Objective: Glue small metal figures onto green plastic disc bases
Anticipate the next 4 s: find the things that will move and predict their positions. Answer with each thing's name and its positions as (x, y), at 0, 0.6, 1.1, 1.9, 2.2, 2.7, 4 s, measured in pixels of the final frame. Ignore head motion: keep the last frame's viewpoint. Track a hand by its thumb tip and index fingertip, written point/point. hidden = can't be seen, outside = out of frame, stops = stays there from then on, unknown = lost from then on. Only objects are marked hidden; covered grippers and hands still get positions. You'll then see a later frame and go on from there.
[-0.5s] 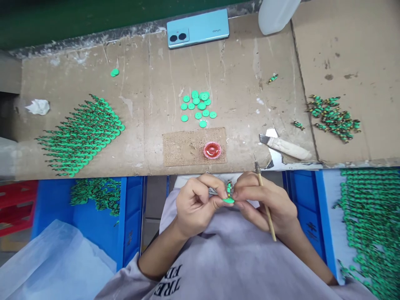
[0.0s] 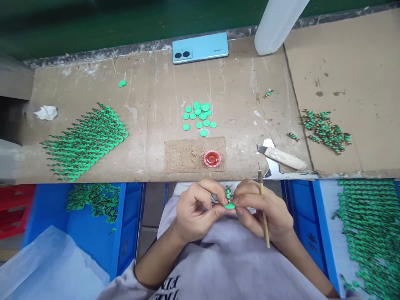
small metal figure on green disc base: (229, 201) (225, 200) (229, 201) (237, 206) (236, 207) (230, 206) (229, 199)
thin wooden-handled glue applicator: (264, 210) (258, 209) (261, 201) (266, 197) (266, 198) (268, 201) (263, 208)
left hand: (240, 212)/(207, 213) (221, 201)/(202, 222) (220, 201)/(211, 225) (243, 218)/(221, 211) (245, 223)/(222, 211) (231, 207)/(207, 222) (227, 202)/(204, 220)
right hand: (235, 205)/(230, 210) (233, 202)/(227, 207) (236, 207)/(231, 185) (239, 199)/(238, 196) (239, 200)/(238, 196) (239, 207)/(238, 199) (235, 205)/(232, 206)

